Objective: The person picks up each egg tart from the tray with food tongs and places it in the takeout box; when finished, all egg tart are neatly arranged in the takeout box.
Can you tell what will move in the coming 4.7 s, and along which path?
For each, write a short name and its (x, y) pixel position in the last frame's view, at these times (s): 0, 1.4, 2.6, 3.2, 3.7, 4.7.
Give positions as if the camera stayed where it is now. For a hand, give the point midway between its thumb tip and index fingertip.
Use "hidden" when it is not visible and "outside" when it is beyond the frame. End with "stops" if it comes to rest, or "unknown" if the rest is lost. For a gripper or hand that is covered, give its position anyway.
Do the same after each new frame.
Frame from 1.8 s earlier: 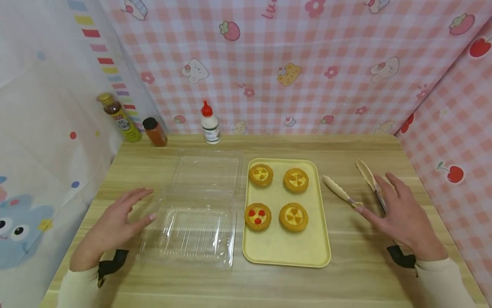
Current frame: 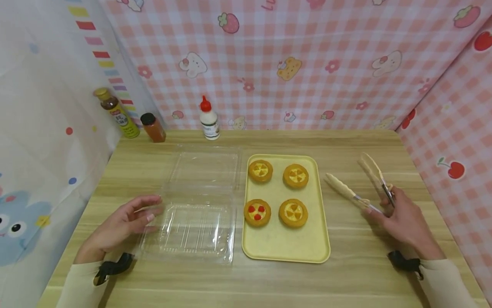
metal tongs with cream tips: (363, 203) (337, 229) (328, 230) (321, 218) (297, 212) (237, 218)
yellow egg tart: (293, 213) (293, 213) (292, 210) (283, 198) (259, 195) (198, 211)
right hand: (368, 204) (340, 223) (330, 222) (324, 211) (301, 202) (241, 204)

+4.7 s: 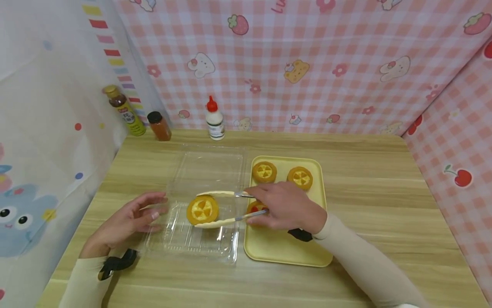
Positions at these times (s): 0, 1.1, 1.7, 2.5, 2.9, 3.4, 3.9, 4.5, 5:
metal tongs with cream tips: (241, 218) (203, 234) (206, 234) (220, 223) (244, 214) (274, 207) (291, 221) (295, 229) (295, 229)
yellow egg tart: (202, 210) (171, 233) (175, 231) stops
right hand: (245, 204) (211, 222) (214, 223) (226, 207) (250, 199) (278, 196) (294, 209) (298, 216) (297, 218)

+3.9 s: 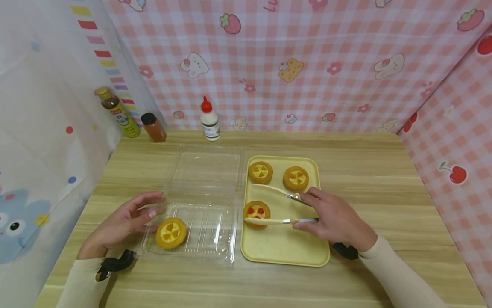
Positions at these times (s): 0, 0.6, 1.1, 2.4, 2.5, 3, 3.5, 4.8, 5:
metal tongs with cream tips: (288, 222) (291, 229) (292, 229) (272, 214) (268, 214) (247, 214) (230, 216) (224, 220) (228, 215)
egg tart with red berries: (256, 215) (256, 215) (255, 215) (232, 200) (228, 199) (208, 203) (194, 208) (193, 215) (193, 215)
right hand: (290, 209) (295, 216) (294, 218) (275, 204) (271, 204) (252, 202) (236, 204) (232, 206) (235, 203)

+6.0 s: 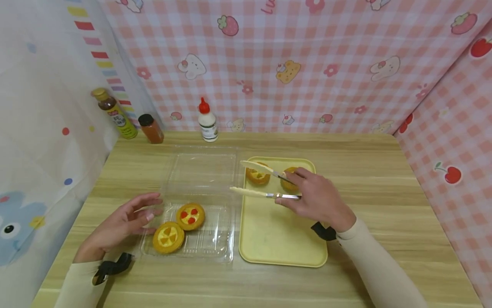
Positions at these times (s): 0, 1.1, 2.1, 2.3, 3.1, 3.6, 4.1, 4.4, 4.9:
metal tongs with cream tips: (271, 195) (317, 196) (320, 200) (320, 200) (311, 197) (294, 200) (273, 209) (260, 215) (240, 230)
yellow egg tart: (291, 179) (291, 179) (293, 179) (293, 179) (280, 175) (262, 179) (237, 192) (222, 200) (202, 220)
right hand: (276, 189) (323, 188) (324, 195) (324, 194) (315, 191) (298, 193) (276, 200) (263, 205) (245, 216)

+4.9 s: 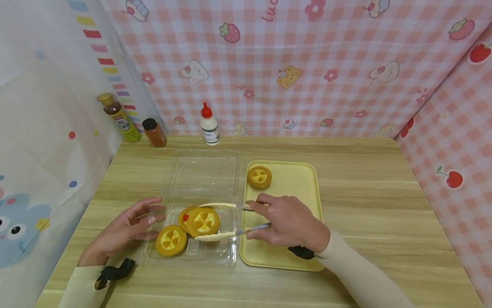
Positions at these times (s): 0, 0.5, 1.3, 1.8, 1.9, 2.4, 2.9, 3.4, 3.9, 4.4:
metal tongs with cream tips: (241, 233) (236, 243) (236, 241) (241, 229) (244, 225) (262, 206) (280, 194) (285, 195) stops
yellow egg tart: (204, 222) (202, 241) stops
right hand: (246, 218) (241, 228) (240, 225) (247, 214) (250, 211) (267, 196) (285, 186) (291, 186) stops

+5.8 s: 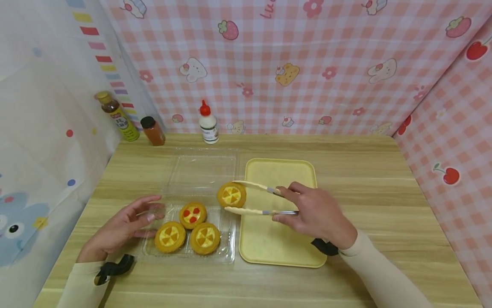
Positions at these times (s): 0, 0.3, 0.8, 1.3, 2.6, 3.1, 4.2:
metal tongs with cream tips: (268, 212) (259, 218) (244, 221) (240, 222) (264, 207) (288, 197) (338, 195)
yellow egg tart: (231, 195) (222, 203) (212, 212) (210, 213) (216, 216) stops
right hand: (272, 203) (263, 208) (251, 212) (248, 212) (271, 198) (295, 189) (346, 194)

